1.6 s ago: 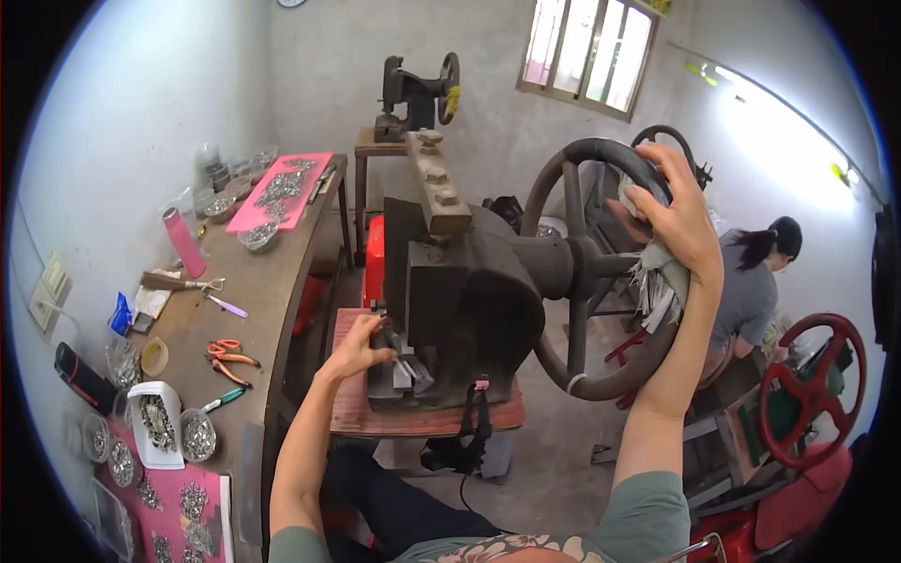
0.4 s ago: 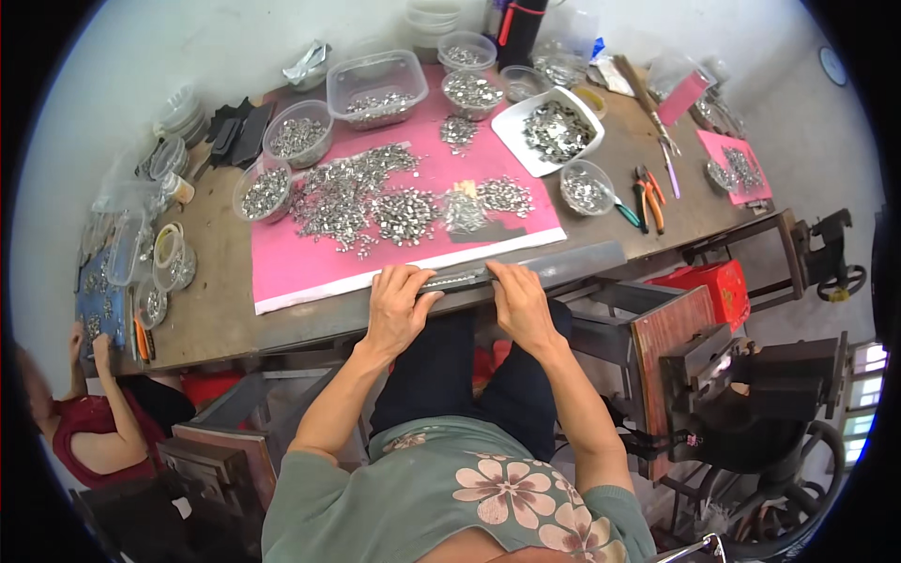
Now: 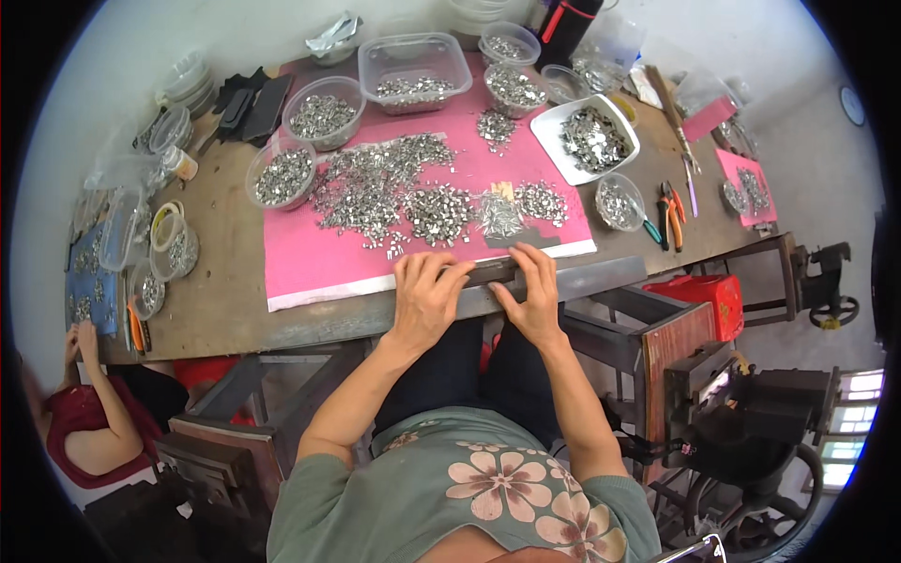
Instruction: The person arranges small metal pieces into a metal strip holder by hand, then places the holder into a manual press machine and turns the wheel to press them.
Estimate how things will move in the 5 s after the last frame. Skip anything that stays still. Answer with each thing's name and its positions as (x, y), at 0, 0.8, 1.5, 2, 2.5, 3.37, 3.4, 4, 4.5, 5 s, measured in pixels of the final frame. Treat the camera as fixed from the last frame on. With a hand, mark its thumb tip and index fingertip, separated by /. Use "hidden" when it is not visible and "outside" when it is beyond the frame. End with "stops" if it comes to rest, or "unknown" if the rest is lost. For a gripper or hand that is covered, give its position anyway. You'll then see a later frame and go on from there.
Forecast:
long dark metal strip holder: (472, 273) (413, 275) (412, 281) stops
left hand: (465, 282)/(467, 263) (376, 307)/(384, 298) (449, 285)/(431, 251) (504, 249)/(501, 212) (521, 253)/(527, 234) (520, 236)/(519, 231) (519, 234)/(517, 228) (521, 238)/(518, 234) (499, 232)/(501, 230) (474, 267)/(476, 261)
right hand: (494, 284)/(512, 248) (489, 276)/(509, 250) (510, 253)/(505, 245) (551, 227)/(549, 200) (554, 259)/(547, 242) (551, 239)/(547, 231) (550, 238)/(547, 231) (543, 234)/(549, 231) (546, 236)/(549, 233) (495, 269)/(494, 263)

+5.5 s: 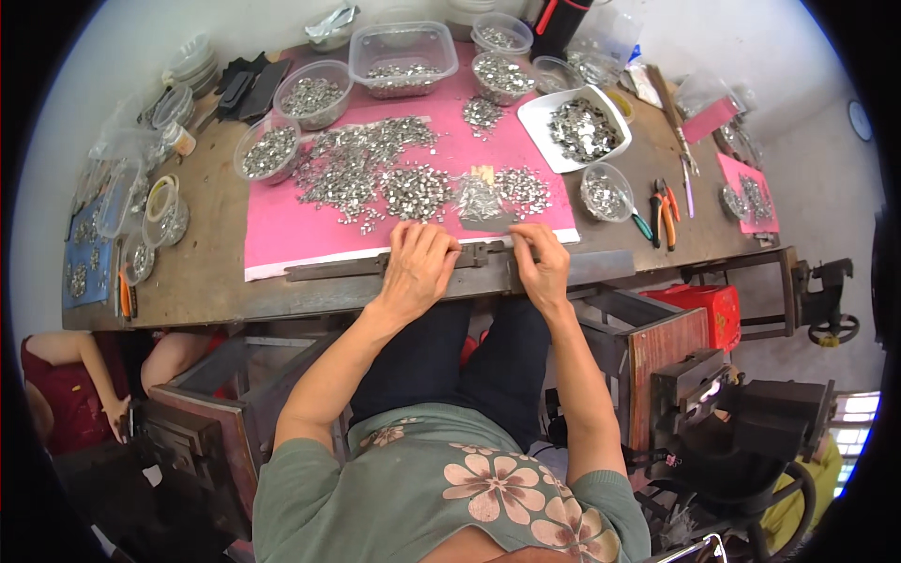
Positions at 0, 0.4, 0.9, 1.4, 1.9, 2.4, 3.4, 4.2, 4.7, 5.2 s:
left hand: (453, 254)/(453, 247) (453, 252)/(450, 245) (433, 249)/(432, 243) (432, 251)/(432, 244) (456, 249)/(443, 230) (367, 244)/(361, 215) (352, 231)/(348, 223) (416, 261)/(412, 254) (366, 240)/(362, 234) (346, 220)/(344, 215)
right hand: (515, 237)/(512, 229) (529, 221)/(531, 219) (517, 221)/(520, 217) (461, 255)/(462, 250) (483, 244)/(480, 235) (484, 245)/(483, 239) (407, 218)/(403, 216) (437, 254)/(436, 247) (437, 257)/(429, 247) (390, 215)/(391, 212)

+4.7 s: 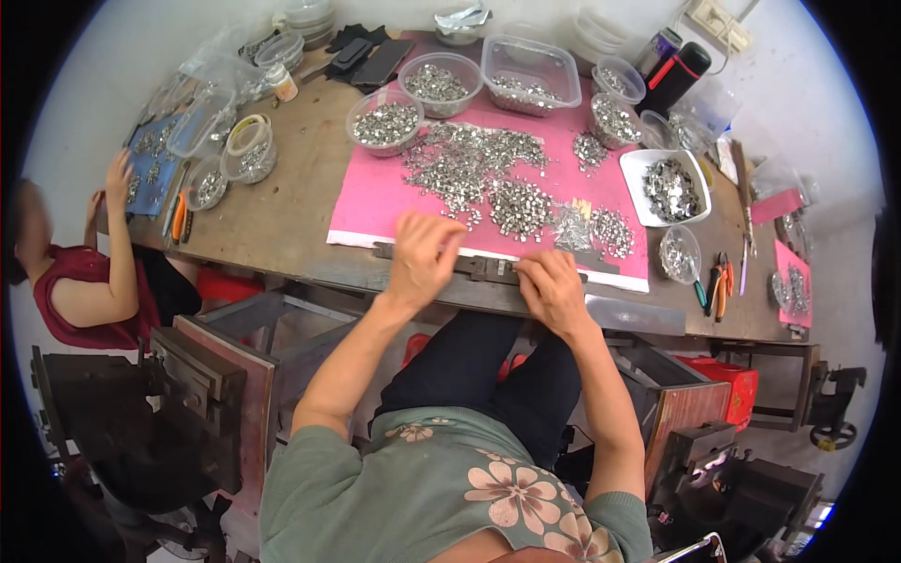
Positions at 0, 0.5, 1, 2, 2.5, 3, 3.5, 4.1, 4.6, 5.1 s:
left hand: (462, 238)/(460, 231) (444, 212)/(442, 208) (441, 215)/(438, 210) (440, 216)/(441, 211) (514, 271)/(513, 266) (450, 225)/(449, 220) (447, 217)/(444, 212) (454, 219)/(454, 214) (445, 224)/(440, 219) (441, 223)/(439, 219)
right hand: (522, 272)/(520, 262) (485, 220)/(488, 217) (487, 223)/(489, 218) (498, 227)/(501, 224) (532, 273)/(534, 266) (521, 254)/(522, 249) (484, 215)/(485, 211) (480, 216)/(483, 212) (543, 264)/(546, 259) (533, 270)/(533, 266)

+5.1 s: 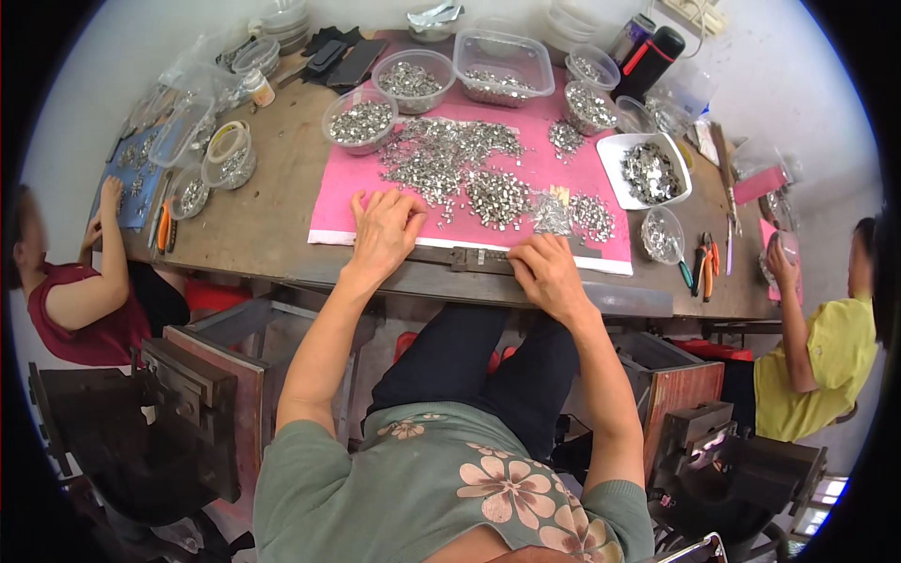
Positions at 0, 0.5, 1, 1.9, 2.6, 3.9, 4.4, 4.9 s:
left hand: (421, 217)/(418, 213) (422, 217)/(419, 212) (421, 214)/(420, 210) (420, 214)/(419, 209) (491, 251)/(491, 246) (510, 257)/(507, 242) stops
right hand: (514, 259)/(514, 255) (459, 205)/(458, 200) (456, 200)/(458, 198) (459, 201)/(458, 199) (527, 249)/(531, 246) (649, 237)/(651, 235) (601, 260)/(601, 254) (597, 260)/(600, 256)

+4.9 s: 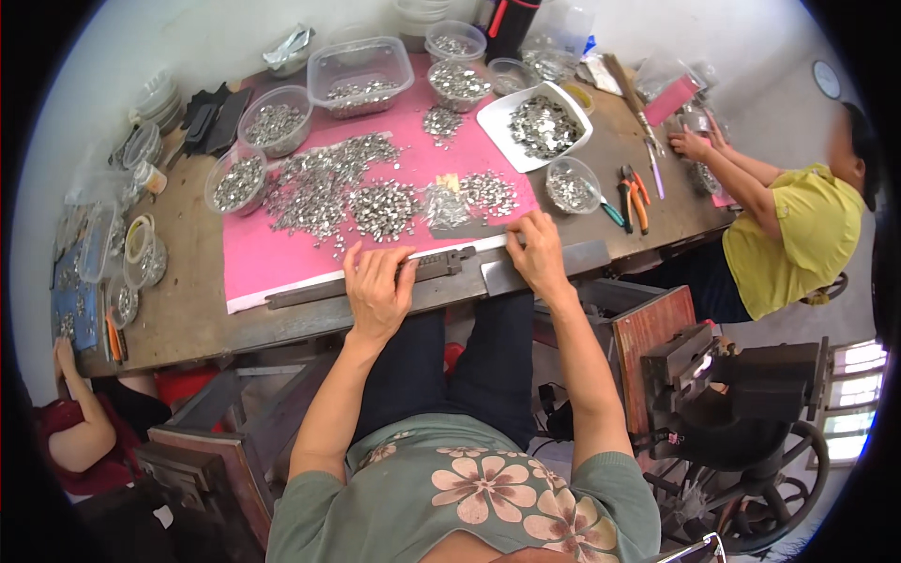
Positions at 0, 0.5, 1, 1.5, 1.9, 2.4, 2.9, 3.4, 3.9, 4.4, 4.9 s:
left hand: (411, 260)/(408, 250) (412, 260)/(410, 250) (400, 260)/(396, 241) (384, 274)/(377, 247) (362, 249)/(357, 244) (375, 243)/(364, 240) (387, 274)/(382, 268) (387, 270)/(382, 266) (384, 266)/(382, 261) (395, 266)/(392, 254) (406, 271)/(397, 259)
right hand: (511, 234)/(513, 229) (451, 263)/(449, 255) (461, 282)/(450, 262) (457, 281)/(446, 261) (431, 242)/(431, 234) (418, 233)/(420, 229) (409, 259)/(410, 254) (406, 243)/(407, 239) (409, 262)/(411, 257) (414, 258)/(414, 252) (418, 235)/(413, 227)

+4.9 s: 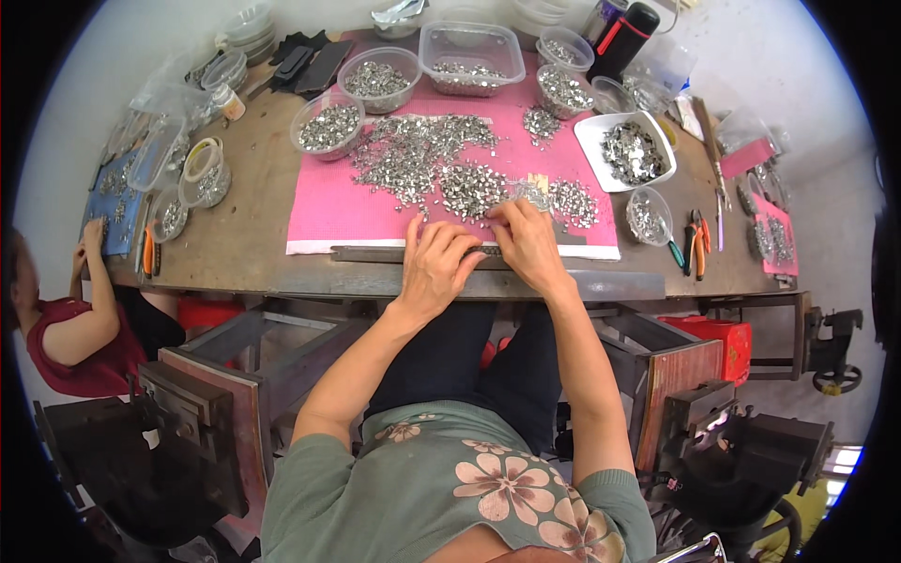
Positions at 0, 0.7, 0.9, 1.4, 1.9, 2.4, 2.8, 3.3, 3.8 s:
left hand: (479, 255)/(474, 241) (481, 224)/(478, 219) (474, 223)/(471, 220) (480, 226)/(477, 221) (481, 225)/(480, 220) (479, 245)/(475, 239) (478, 255)/(477, 247) (485, 250)/(484, 243) (483, 226)/(486, 210)
right hand: (498, 224)/(494, 215) (496, 224)/(498, 221) (498, 234)/(500, 228) (499, 233)/(499, 227) (502, 235)/(502, 231) (497, 232)/(497, 226) (489, 222)/(489, 218) (502, 247)/(507, 243) (508, 223)/(503, 208)

